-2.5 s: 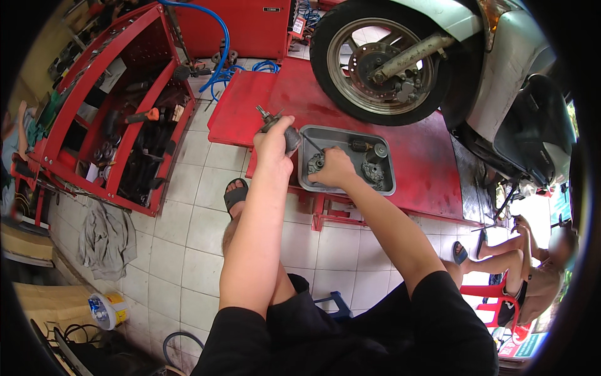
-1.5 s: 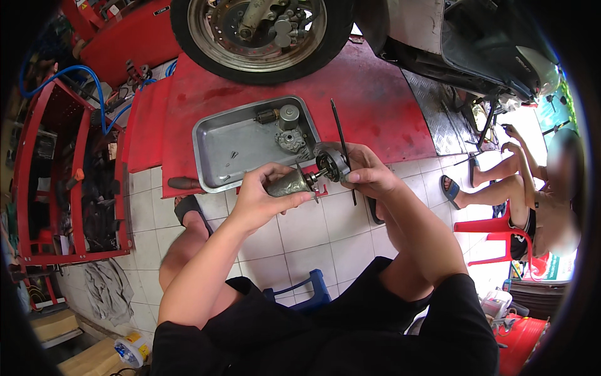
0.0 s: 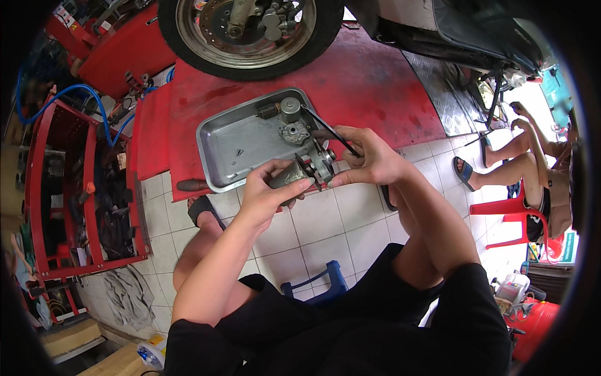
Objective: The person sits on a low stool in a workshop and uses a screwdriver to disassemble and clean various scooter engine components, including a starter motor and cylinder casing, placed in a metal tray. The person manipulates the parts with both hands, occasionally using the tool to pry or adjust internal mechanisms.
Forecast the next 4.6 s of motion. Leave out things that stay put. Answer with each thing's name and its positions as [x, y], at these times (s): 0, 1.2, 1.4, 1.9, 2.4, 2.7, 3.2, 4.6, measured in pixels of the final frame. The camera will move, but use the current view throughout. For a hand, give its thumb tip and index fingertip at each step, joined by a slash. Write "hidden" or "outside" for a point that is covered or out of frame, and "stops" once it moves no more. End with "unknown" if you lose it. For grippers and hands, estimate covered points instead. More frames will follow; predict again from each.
cylindrical starter motor body: [289, 177] [294, 186] [294, 184] [293, 187] [299, 187] [302, 186] [302, 186] [297, 186]
starter motor metal end cap: [320, 163] [321, 180] [321, 179] [322, 177] [319, 179] [318, 179] [319, 179] [324, 176]
long black screwdriver shaft: [333, 133] [337, 165] [339, 160] [338, 157] [333, 163] [334, 166] [334, 166] [329, 156]
left hand: [308, 183]/[298, 166] [310, 192]/[308, 179] [313, 197]/[306, 178] [316, 212]/[298, 172] [306, 203]/[302, 174] [300, 201]/[304, 172] [300, 201]/[303, 174] [307, 202]/[296, 165]
right hand: [335, 188]/[319, 137] [334, 205]/[311, 154] [334, 213]/[316, 153] [323, 199]/[325, 165] [321, 165]/[325, 182] [321, 160]/[328, 181] [321, 162]/[326, 182] [316, 200]/[320, 170]

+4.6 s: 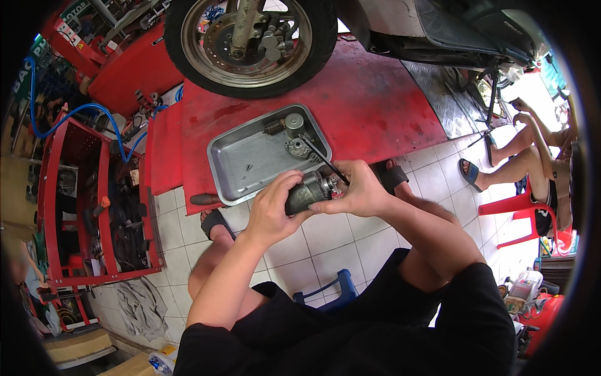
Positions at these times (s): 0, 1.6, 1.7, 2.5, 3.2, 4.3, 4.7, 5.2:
cylindrical starter motor body: [302, 196] [311, 210] [311, 209] [284, 184] [303, 185] [228, 172] [189, 172] [196, 168]
starter motor metal end cap: [328, 186] [312, 181] [312, 181] [305, 176] [325, 186] [242, 184] [205, 177] [213, 173]
long black screwdriver shaft: [332, 166] [333, 180] [334, 180] [334, 159] [317, 173] [317, 180] [263, 153] [266, 151]
left hand: [313, 212]/[300, 177] [287, 223]/[310, 157] [287, 225]/[310, 158] [277, 174]/[293, 166] [297, 181]/[307, 176] [189, 169]/[226, 154] [162, 183]/[186, 159] [167, 179]/[194, 153]
right hand: [321, 208]/[324, 181] [321, 182]/[325, 188] [321, 181]/[324, 187] [319, 175]/[325, 181] [311, 198]/[320, 170] [304, 197]/[310, 188] [266, 170]/[270, 156] [262, 163]/[267, 150]

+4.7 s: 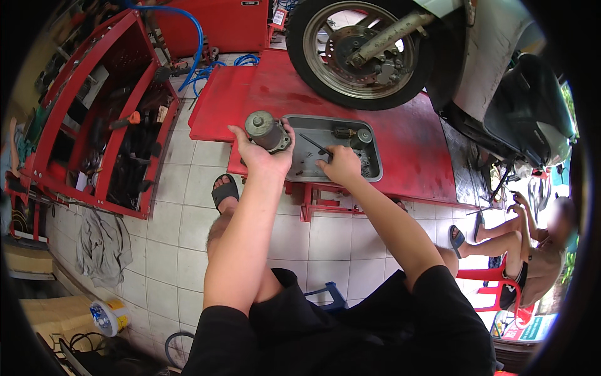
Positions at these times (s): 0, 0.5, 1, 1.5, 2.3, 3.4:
cylindrical starter motor body: [265, 130] [278, 130] [331, 159] [353, 187] [341, 184] [336, 185]
starter motor metal end cap: [279, 143] [293, 142] hidden hidden hidden hidden
long black screwdriver shaft: [321, 149] [321, 149] [385, 184] [372, 200] [378, 192] [405, 183]
left hand: [229, 126]/[267, 117] [239, 125]/[282, 116] [291, 133]/[327, 142] [322, 157]/[350, 173] [306, 158]/[338, 168] [308, 159]/[334, 170]
right hand: [318, 165]/[325, 154] [314, 157]/[321, 148] [357, 192]/[362, 185] [357, 209]/[365, 199] [367, 197]/[369, 184] [410, 177]/[408, 158]

